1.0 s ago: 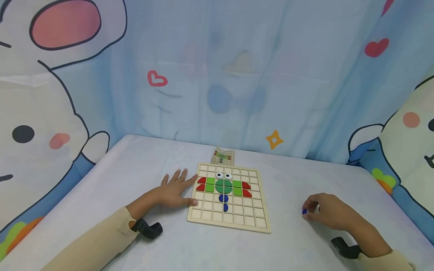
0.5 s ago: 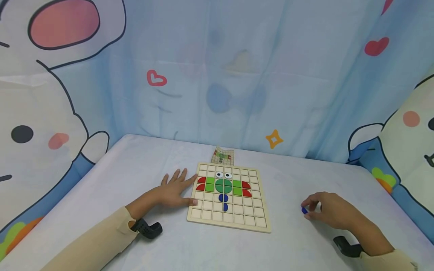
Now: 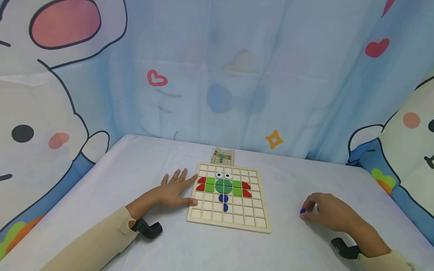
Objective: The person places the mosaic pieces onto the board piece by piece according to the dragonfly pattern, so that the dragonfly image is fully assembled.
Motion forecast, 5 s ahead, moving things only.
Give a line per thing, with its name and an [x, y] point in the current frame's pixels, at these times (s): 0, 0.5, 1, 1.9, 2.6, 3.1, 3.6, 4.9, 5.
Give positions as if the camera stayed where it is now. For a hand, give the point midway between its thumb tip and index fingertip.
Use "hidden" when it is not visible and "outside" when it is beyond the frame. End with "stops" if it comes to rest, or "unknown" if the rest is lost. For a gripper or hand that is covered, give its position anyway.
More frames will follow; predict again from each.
blue semicircle mosaic piece: [303, 212] [294, 210] [264, 199] [218, 204] stops
right hand: [311, 212] [302, 211] [274, 199] [230, 205] stops

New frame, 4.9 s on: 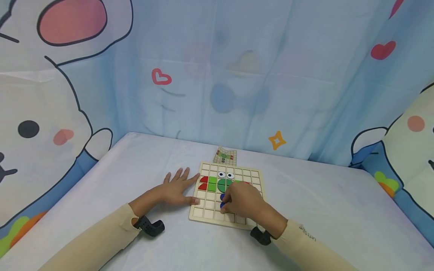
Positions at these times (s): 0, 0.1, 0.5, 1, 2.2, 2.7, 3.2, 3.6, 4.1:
right hand: [233, 206] [233, 206] [236, 204] [242, 207] [239, 194] [243, 196] [250, 194] [259, 189] [261, 192]

